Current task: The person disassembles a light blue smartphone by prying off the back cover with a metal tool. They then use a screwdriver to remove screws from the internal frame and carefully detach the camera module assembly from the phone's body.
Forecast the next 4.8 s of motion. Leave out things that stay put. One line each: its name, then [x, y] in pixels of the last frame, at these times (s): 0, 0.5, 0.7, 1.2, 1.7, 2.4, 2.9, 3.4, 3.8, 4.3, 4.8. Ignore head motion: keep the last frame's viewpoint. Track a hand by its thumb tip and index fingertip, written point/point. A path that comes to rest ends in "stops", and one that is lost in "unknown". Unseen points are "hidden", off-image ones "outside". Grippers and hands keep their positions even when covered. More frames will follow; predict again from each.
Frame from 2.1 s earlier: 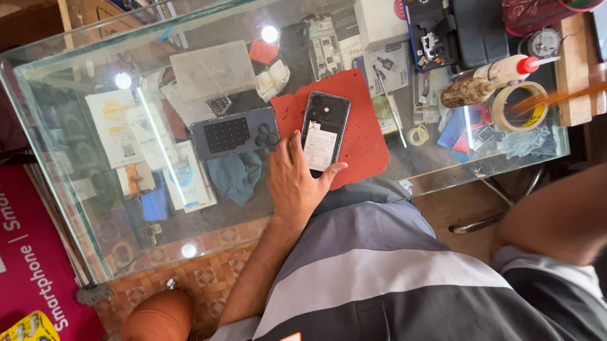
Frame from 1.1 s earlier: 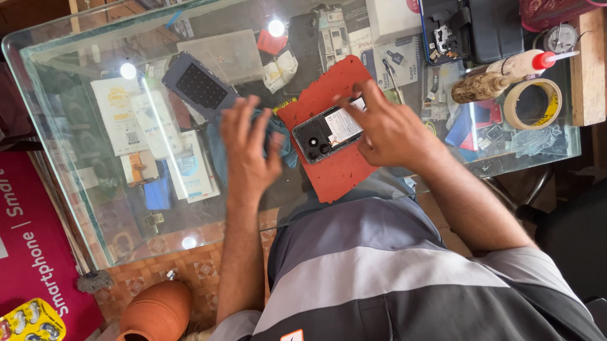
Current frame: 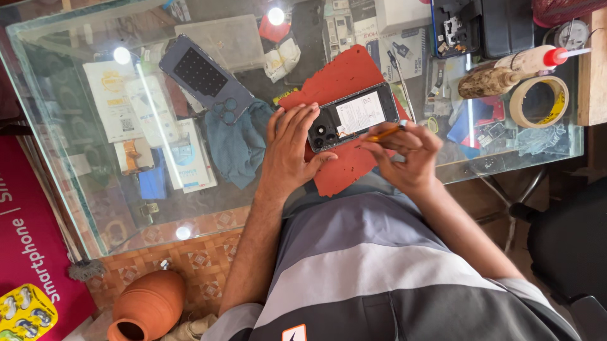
blue-gray phone back cover: [207, 80] [207, 80] [207, 80] [205, 76] [260, 106] [254, 108] [233, 103] [233, 100] [259, 131] [259, 131] [264, 135]
orange precision screwdriver: [384, 134] [360, 135] [349, 141] [343, 145] [337, 143] [342, 133] [338, 142] [344, 135] [348, 128] [361, 120] [346, 117]
left hand: [339, 156]/[314, 109] [333, 152]/[315, 112] [335, 153]/[315, 113] [292, 119]/[253, 91] [296, 140]/[268, 121] [326, 147]/[285, 107] [239, 128]/[245, 113] [244, 135]/[250, 129] [286, 148]/[289, 140] [336, 149]/[333, 143] [271, 138]/[268, 126]
right hand: [371, 144]/[406, 129] [350, 143]/[376, 132] [347, 147]/[364, 139] [346, 145]/[347, 145] [342, 145]/[338, 147] [340, 134]/[346, 121] [353, 146]/[348, 143] [333, 141]/[350, 123] [342, 137]/[355, 116] [357, 131]/[381, 96] [343, 124]/[360, 111]

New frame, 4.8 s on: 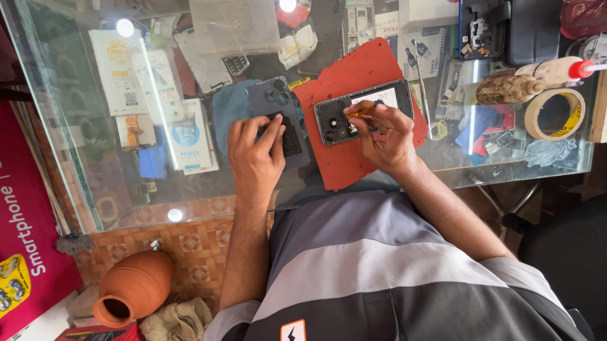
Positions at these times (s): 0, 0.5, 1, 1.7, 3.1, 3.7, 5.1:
blue-gray phone back cover: [279, 124] [274, 123] [257, 127] stops
orange precision screwdriver: [360, 113] [349, 120] [346, 127] [340, 139] [345, 121] [370, 103] [320, 77]
left hand: [281, 128]/[280, 115] [286, 130]/[281, 114] [318, 140]/[301, 110] [351, 150]/[332, 101] [338, 144]/[322, 114] [334, 127]/[330, 116] [176, 159]/[183, 148]
right hand: [356, 120]/[378, 107] [341, 120]/[353, 116] [357, 129]/[351, 120] [344, 133]/[342, 123] [353, 127]/[361, 118] [365, 109]/[394, 78] [314, 81]/[319, 71]

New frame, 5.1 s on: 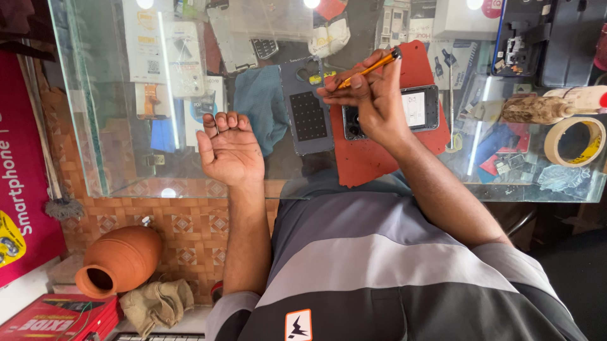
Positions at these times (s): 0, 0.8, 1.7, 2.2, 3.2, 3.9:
black smartphone with exposed battery: [391, 113] [391, 113] [394, 117] [395, 115] [408, 121] [413, 119]
orange precision screwdriver: [364, 72] [433, 87] [378, 104] [386, 94] hidden hidden
left hand: [199, 132]/[209, 121] [332, 134]/[295, 86] [364, 149]/[347, 94] [365, 144]/[348, 95] [373, 147]/[358, 102] [361, 124]/[361, 104]
right hand: [358, 74]/[364, 65] [432, 89]/[437, 81] [374, 109]/[390, 102] [367, 93]/[401, 80] [365, 105]/[368, 80] [380, 100]/[386, 80]

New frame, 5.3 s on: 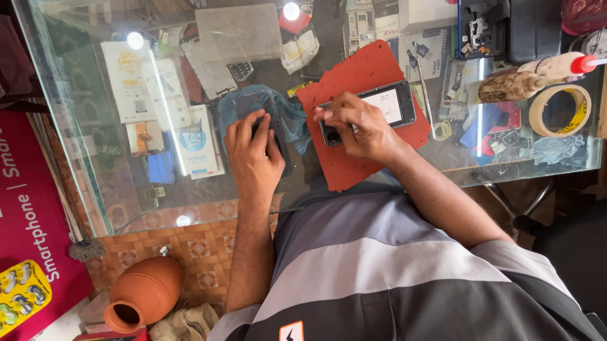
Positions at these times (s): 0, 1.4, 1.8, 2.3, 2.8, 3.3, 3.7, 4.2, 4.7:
orange precision screwdriver: hidden [331, 116] [331, 111] [344, 98] [338, 115] [321, 120] [325, 126] [325, 120] [336, 112]
left hand: [269, 133]/[268, 118] [277, 122]/[270, 111] [266, 141]/[273, 127] [333, 126]/[325, 117] [279, 133]/[273, 125] [254, 139]/[246, 119] [263, 143]/[254, 124] [288, 144]/[289, 134] [314, 140]/[310, 130]
right hand: [327, 118]/[327, 111] [340, 120]/[333, 108] [343, 123]/[339, 104] [345, 107]/[359, 75] [340, 124]/[345, 105] [329, 125]/[330, 122] [336, 131]/[331, 126] [324, 125]/[326, 111] [338, 119]/[345, 98]

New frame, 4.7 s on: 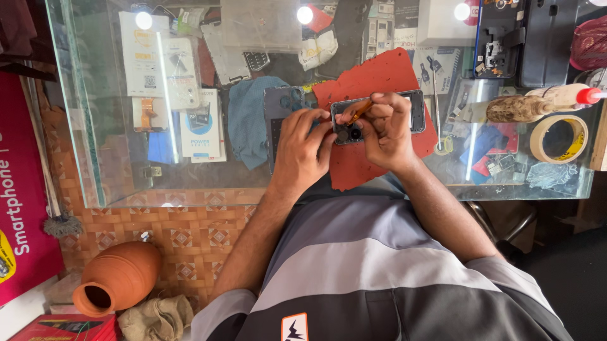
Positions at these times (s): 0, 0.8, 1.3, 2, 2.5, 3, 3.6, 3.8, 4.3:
orange precision screwdriver: [359, 112] [394, 94] [389, 97] [392, 92] [412, 93] [373, 93] [354, 107] [351, 110] hidden
left hand: [332, 136]/[330, 125] [342, 131]/[337, 127] [344, 130]/[332, 127] [348, 124]/[334, 130] [330, 124]/[333, 113] [320, 130]/[314, 129] [294, 129]/[300, 121] [297, 128]/[304, 120] [336, 140]/[323, 100]
right hand: [359, 119]/[373, 98] [388, 104]/[421, 78] [382, 106]/[416, 76] [381, 103]/[401, 66] [404, 107]/[432, 68] [368, 108]/[392, 73] [347, 118]/[369, 97] [345, 119]/[363, 105] [345, 137]/[344, 132]

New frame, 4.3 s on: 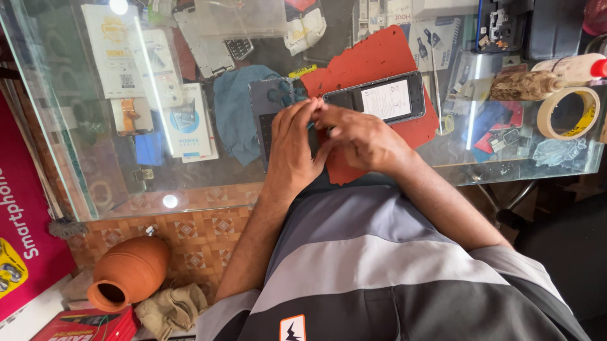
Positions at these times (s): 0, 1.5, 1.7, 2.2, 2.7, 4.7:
black smartphone with exposed battery: [374, 102] [375, 100] [371, 101] [365, 95] [371, 87] [363, 85]
orange precision screwdriver: hidden [335, 111] [340, 106] [362, 140] [464, 141] [473, 119]
left hand: [333, 139]/[314, 100] [335, 135]/[310, 92] [336, 134]/[314, 93] [327, 125]/[325, 96] [398, 114]/[400, 99] [481, 113]/[484, 110]
right hand: [342, 135]/[338, 134] [337, 118]/[339, 105] [333, 115]/[347, 97] [343, 124]/[335, 114] [456, 129]/[436, 98] unknown

